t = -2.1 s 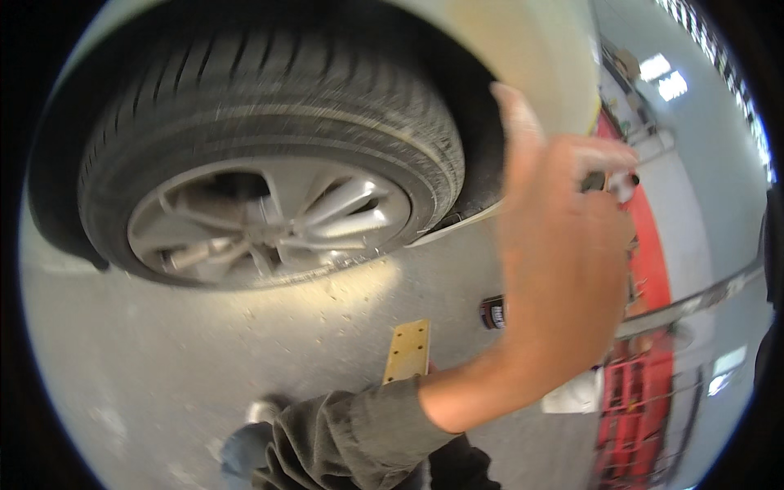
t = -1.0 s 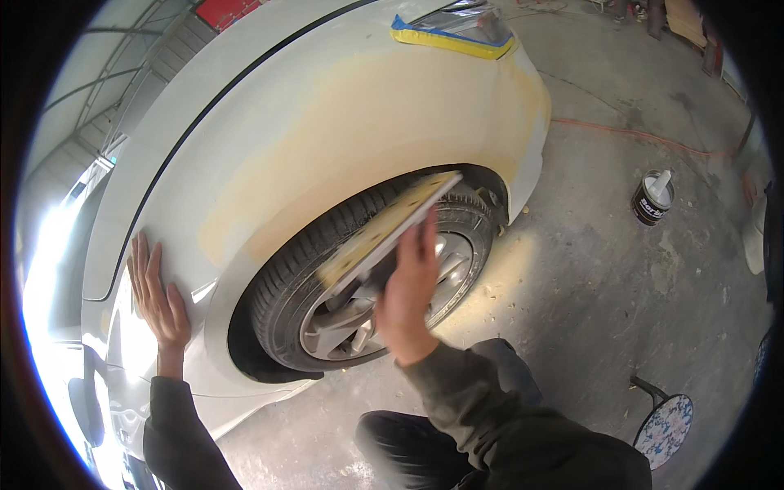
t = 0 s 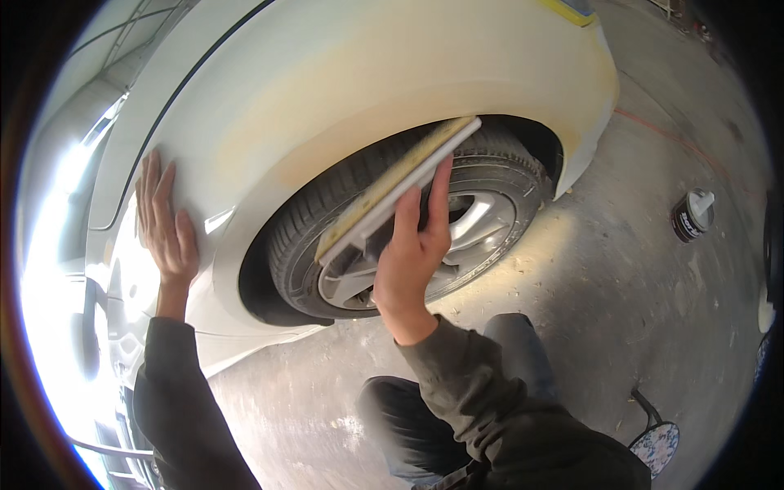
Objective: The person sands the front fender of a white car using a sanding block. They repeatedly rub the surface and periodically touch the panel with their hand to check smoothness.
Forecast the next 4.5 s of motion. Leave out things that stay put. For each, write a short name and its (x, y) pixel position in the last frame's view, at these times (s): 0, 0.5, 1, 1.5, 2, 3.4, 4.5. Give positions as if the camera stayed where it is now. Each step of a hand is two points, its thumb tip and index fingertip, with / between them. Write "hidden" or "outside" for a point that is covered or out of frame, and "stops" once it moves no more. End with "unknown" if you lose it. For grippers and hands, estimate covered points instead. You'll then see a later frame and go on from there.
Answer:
white sanding block with yellow sandpaper: (394, 198) (425, 243) (378, 158) (540, 138) (450, 135) (557, 146) (477, 119)
left hand: (178, 208)/(169, 161) (185, 203)/(176, 155) (191, 206)/(181, 159) (192, 211)/(179, 163) (225, 254)/(206, 202) (226, 260)/(191, 210) unknown
right hand: (392, 199)/(425, 162) (419, 256)/(431, 218) (383, 186)/(368, 146) (535, 143)/(555, 112) (445, 146)/(469, 107) (537, 143)/(561, 113) (451, 149)/(460, 99)

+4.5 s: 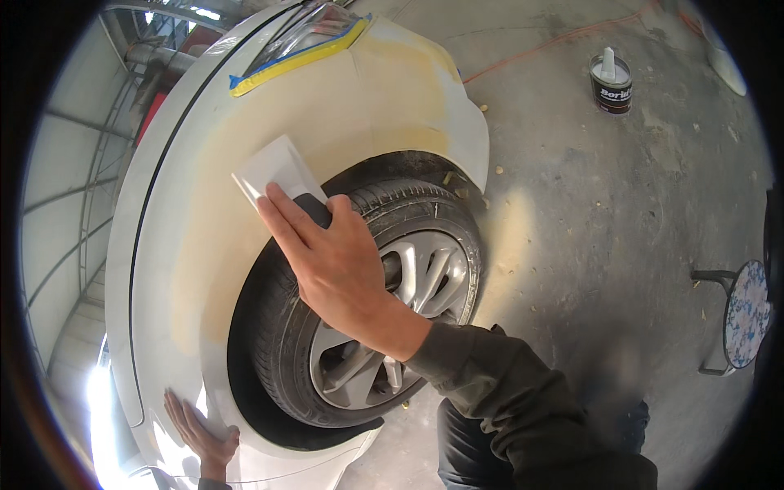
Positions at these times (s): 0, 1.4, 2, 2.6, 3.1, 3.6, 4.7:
white sanding block with yellow sandpaper: (306, 208) (263, 214) (291, 198) (370, 158) (364, 172) (328, 185) (264, 280)
right hand: (311, 244)/(276, 208) (272, 256)/(242, 209) (291, 225)/(273, 174) (359, 170)/(344, 134) (345, 188)/(341, 145) (314, 204)/(295, 167) (277, 288)/(243, 265)

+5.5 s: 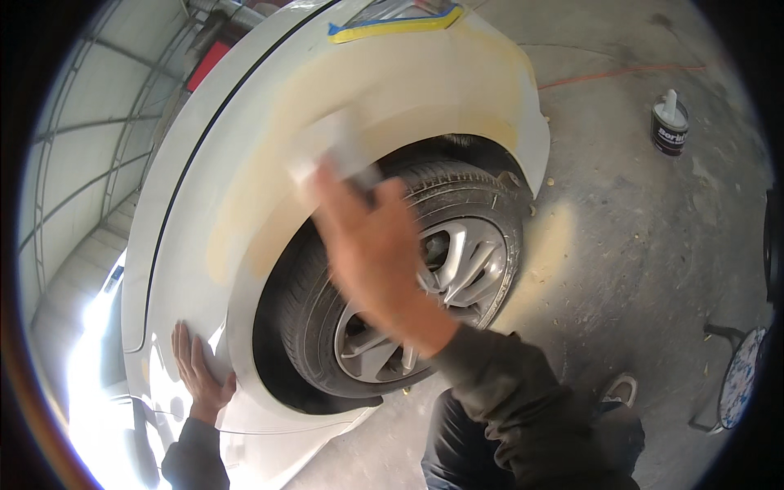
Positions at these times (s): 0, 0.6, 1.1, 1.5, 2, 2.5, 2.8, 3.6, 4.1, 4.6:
white sanding block with yellow sandpaper: (349, 181) (426, 143) (440, 132) (341, 184) (339, 204) (413, 137) (292, 241) (333, 181) (320, 185) (354, 171)
right hand: (362, 203)/(343, 162) (436, 152)/(428, 110) (426, 139)/(426, 96) (347, 186)/(339, 142) (340, 217)/(306, 190) (405, 149)/(392, 109) (300, 257)/(275, 226) (352, 193)/(335, 159) (323, 219)/(300, 169) (353, 194)/(335, 158)

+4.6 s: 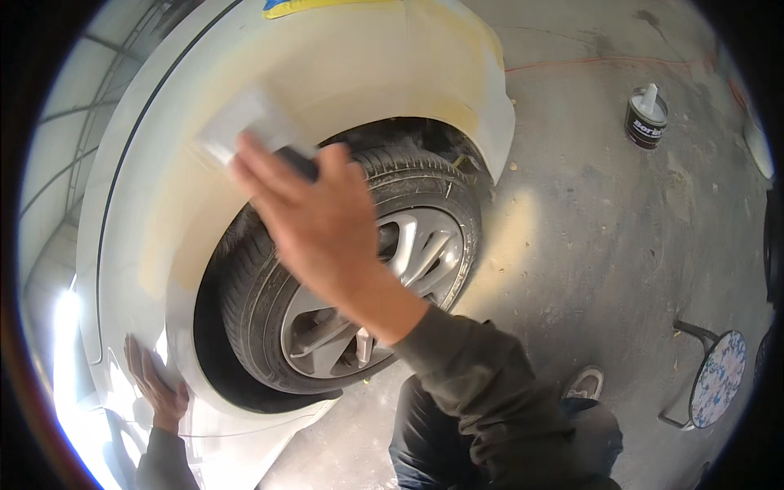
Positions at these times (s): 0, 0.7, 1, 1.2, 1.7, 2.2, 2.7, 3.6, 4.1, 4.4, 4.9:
white sanding block with yellow sandpaper: (282, 162) (371, 138) (398, 121) (286, 176) (282, 179) (260, 173) (268, 155) (308, 154) (415, 130) (341, 148) (376, 125)
right hand: (282, 188)/(258, 149) (349, 153)/(352, 107) (387, 127)/(381, 84) (284, 207)/(262, 161) (285, 201)/(256, 149) (283, 189)/(251, 141) (290, 178)/(248, 136) (314, 185)/(282, 138) (404, 135)/(395, 93) (352, 168)/(333, 122) (377, 125)/(362, 78)

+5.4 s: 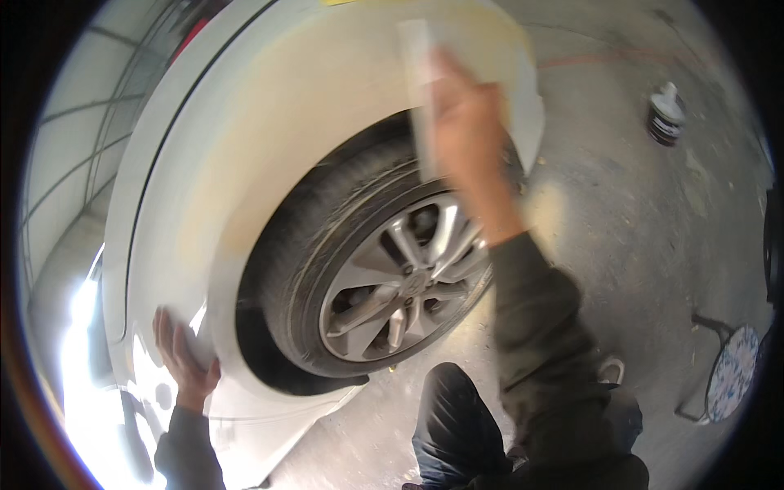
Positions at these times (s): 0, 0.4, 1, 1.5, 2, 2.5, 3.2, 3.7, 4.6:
white sanding block with yellow sandpaper: (431, 102) (299, 186) (455, 105) (476, 119) (412, 124) (548, 138) (612, 95) (579, 105) (559, 129)
left hand: (216, 350)/(179, 315) (219, 345)/(183, 311) (210, 348)/(174, 316) (211, 346)/(175, 311) (209, 347)/(175, 313) (231, 303)/(192, 265) (435, 156)/(464, 86) (302, 277)/(289, 200) (347, 230)/(316, 197)
right hand: (426, 101)/(427, 57) (310, 202)/(278, 178) (426, 115)/(422, 75) (452, 122)/(457, 81) (402, 141)/(405, 91) (560, 121)/(572, 105) (640, 76)/(643, 68) (608, 76)/(609, 66) (591, 97)/(588, 81)

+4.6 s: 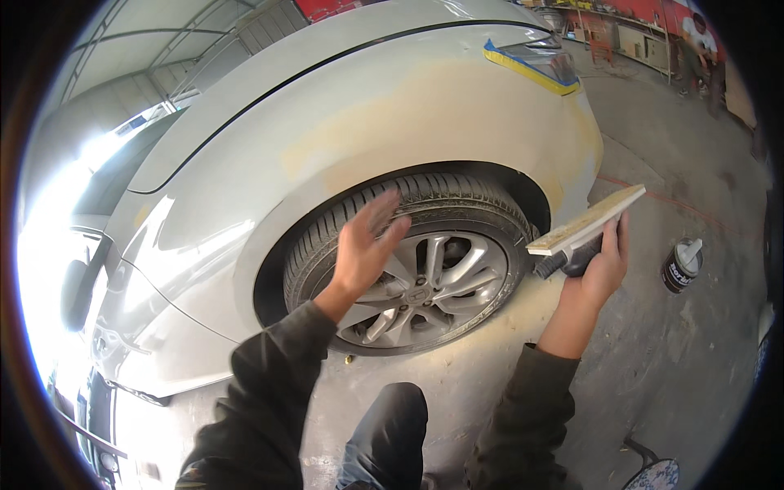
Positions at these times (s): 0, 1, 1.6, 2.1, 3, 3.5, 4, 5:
white sanding block with yellow sandpaper: (584, 229) (491, 305) (439, 288) (384, 222) (378, 206) (385, 186) (377, 219) (397, 187)
left hand: (408, 223)/(392, 188) (445, 269)/(455, 229) (342, 280)/(344, 251) (233, 244)/(228, 205) unknown
right hand: (616, 216)/(622, 204) (512, 292)/(490, 279) (447, 279)/(448, 242) (383, 220)/(392, 187) (366, 224)/(368, 194) (372, 208)/(374, 175) (372, 232)/(368, 200) (383, 212)/(380, 178)

